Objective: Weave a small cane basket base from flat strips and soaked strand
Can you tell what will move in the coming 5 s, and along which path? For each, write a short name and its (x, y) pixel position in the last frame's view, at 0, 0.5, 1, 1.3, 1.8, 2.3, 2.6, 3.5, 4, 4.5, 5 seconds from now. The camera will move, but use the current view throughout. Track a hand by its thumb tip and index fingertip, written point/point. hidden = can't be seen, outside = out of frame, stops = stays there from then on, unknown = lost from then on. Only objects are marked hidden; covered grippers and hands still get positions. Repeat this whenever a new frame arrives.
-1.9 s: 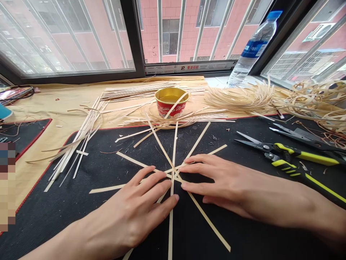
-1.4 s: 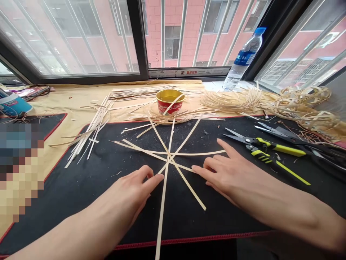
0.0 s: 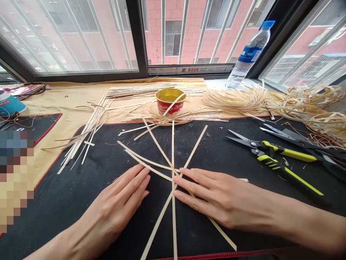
flat cane strip: (174, 177) (174, 169) (174, 178) (174, 178) (174, 178) (174, 178) (175, 184) (176, 189) (176, 189) (175, 185) (175, 184)
flat cane strip: (178, 183) (178, 180) (180, 183) (181, 184) (183, 185) (182, 184) (182, 185) (182, 182) (182, 182) (188, 181) (190, 183)
flat cane strip: (174, 170) (176, 168) (169, 175) (169, 176) (171, 174) (171, 175) (171, 175) (170, 175) (169, 178) (168, 174) (166, 175)
flat cane strip: (176, 184) (178, 177) (177, 182) (175, 184) (174, 184) (174, 187) (174, 187) (174, 188) (174, 188) (173, 182) (172, 184)
left hand: (138, 196)/(156, 182) (144, 176)/(156, 169) (151, 191)/(162, 190) (153, 189)/(160, 189) (156, 191)/(169, 180) (157, 189)/(167, 181) (151, 200)/(175, 186) (146, 191)/(164, 188) (140, 151)/(152, 144) (187, 186)/(187, 167) (188, 187)/(186, 168)
right hand: (199, 203)/(175, 194) (194, 202)/(173, 193) (195, 200)/(171, 192) (194, 199)/(172, 192) (207, 189)/(187, 172) (212, 184)/(189, 173) (210, 184)/(187, 172) (211, 168)/(196, 165) (217, 176)/(196, 174) (181, 127)/(179, 124) (171, 120)/(170, 116)

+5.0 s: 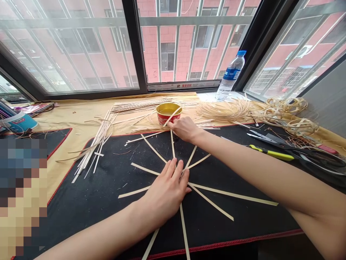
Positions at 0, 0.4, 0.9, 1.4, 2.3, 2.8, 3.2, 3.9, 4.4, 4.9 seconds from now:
flat cane strip: (178, 186) (178, 186) (178, 187) (177, 186) (168, 186) (166, 187) (162, 184) (161, 179) (158, 179) (157, 182)
flat cane strip: (181, 177) (181, 178) (182, 179) (179, 176) (170, 174) (170, 174) (170, 174) (170, 174) (170, 173) (172, 175)
flat cane strip: (191, 185) (191, 185) (190, 185) (187, 182) (178, 182) (178, 181) (176, 183) (179, 183) (177, 184) (175, 185)
flat cane strip: (170, 178) (171, 179) (171, 179) (170, 178) (165, 175) (161, 176) (158, 176) (164, 172) stops
flat cane strip: (176, 186) (177, 186) (177, 187) (177, 186) (166, 186) (164, 186) (159, 182) (162, 176) stops
left hand: (189, 188)/(187, 171) (190, 188)/(187, 171) (190, 187)/(187, 170) (186, 185)/(186, 170) (165, 192)/(168, 178) (172, 218)/(167, 192) (140, 218)/(159, 199) (139, 189)/(153, 184) (150, 195)/(164, 183) (159, 195)/(169, 181)

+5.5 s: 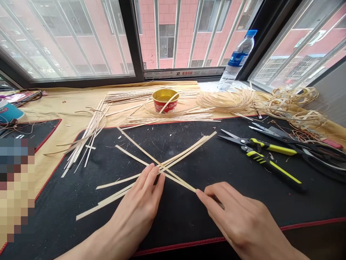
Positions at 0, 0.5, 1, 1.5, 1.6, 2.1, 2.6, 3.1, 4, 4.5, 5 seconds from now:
flat cane strip: (161, 165) (167, 169) (168, 174) (169, 177) (168, 175) (168, 175) (168, 176) (170, 179) (178, 190) stops
flat cane strip: (158, 167) (158, 167) (158, 167) (158, 166) (157, 167) (159, 166) (144, 148) (120, 143) (127, 136) (103, 147) (103, 147)
left hand: (146, 191)/(166, 175) (151, 191)/(166, 176) (156, 187)/(166, 176) (153, 179)/(162, 173) (151, 177)/(158, 174) (137, 171)/(136, 180) (104, 151)/(102, 157) (119, 140)/(115, 144) (122, 140)/(120, 139) (85, 126)/(82, 130) (112, 139)/(108, 143)
right hand: (214, 204)/(196, 197) (216, 212)/(207, 213) (194, 212)/(193, 222) (172, 181)/(167, 181) (172, 180)/(167, 181) (175, 180)/(168, 180) (176, 181)/(167, 181) (176, 183)/(168, 182) stops

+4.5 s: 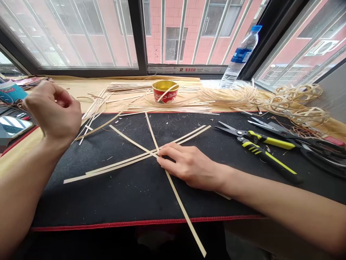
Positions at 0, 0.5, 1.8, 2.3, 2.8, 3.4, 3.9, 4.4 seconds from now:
flat cane strip: (167, 173) (166, 172) (156, 156) (154, 152) (154, 152) (155, 150) stops
flat cane strip: (159, 158) (158, 157) (155, 157) (153, 155) stops
flat cane strip: (148, 154) (148, 154) hidden (119, 146) (132, 150) (136, 148) (136, 152) (141, 150)
left hand: (79, 101)/(75, 104) (103, 114)/(98, 116) unknown
right hand: (166, 163)/(160, 164) (165, 164)/(159, 163) (165, 160)/(153, 160) (165, 159)/(153, 158) (163, 158)/(153, 158) (164, 158)/(153, 158) (165, 158)/(153, 158) (164, 155)/(153, 157)

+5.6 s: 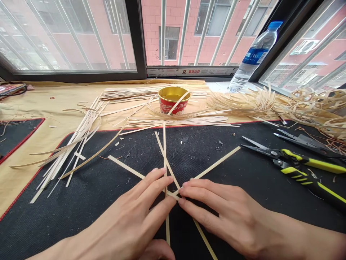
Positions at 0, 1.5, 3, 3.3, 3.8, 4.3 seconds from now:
flat cane strip: (170, 196) (178, 198) (176, 201) (177, 199) stops
flat cane strip: (181, 192) (193, 198) (189, 197) stops
flat cane strip: (176, 196) (187, 197) (187, 197) (187, 198) stops
flat cane strip: (166, 185) (173, 191) stops
left hand: (174, 254)/(177, 200) (190, 246)/(179, 203) outside/(178, 203) (181, 252)/(184, 208) (163, 224)/(184, 218) (155, 221)/(184, 206)
right hand: (208, 214)/(181, 205) (243, 239)/(208, 228) (210, 244)/(183, 188) (206, 238)/(179, 188) (209, 237)/(180, 180) (211, 239)/(179, 195)

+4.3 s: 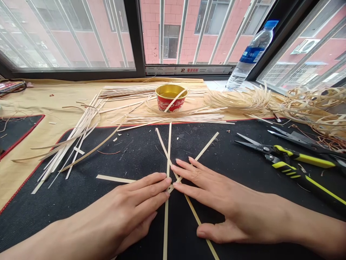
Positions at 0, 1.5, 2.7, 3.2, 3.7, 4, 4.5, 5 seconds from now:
flat cane strip: (171, 189) (172, 189) (172, 189) (173, 188) (171, 191) (171, 191) (172, 188) (176, 182)
flat cane strip: (181, 187) (181, 187) (181, 187) (181, 187) (181, 187) (181, 187) (185, 189) (188, 183)
flat cane strip: (168, 184) (168, 188) (168, 190) (167, 192) (167, 196) (167, 197) (167, 195) (168, 190)
left hand: (148, 209)/(176, 196) (163, 213)/(176, 191) (165, 210)/(187, 195) (163, 211)/(186, 194) (165, 212)/(184, 198) (163, 208)/(185, 191) (166, 203)/(180, 194) (168, 198)/(178, 191)
right hand: (201, 227)/(173, 187) outside outside unknown

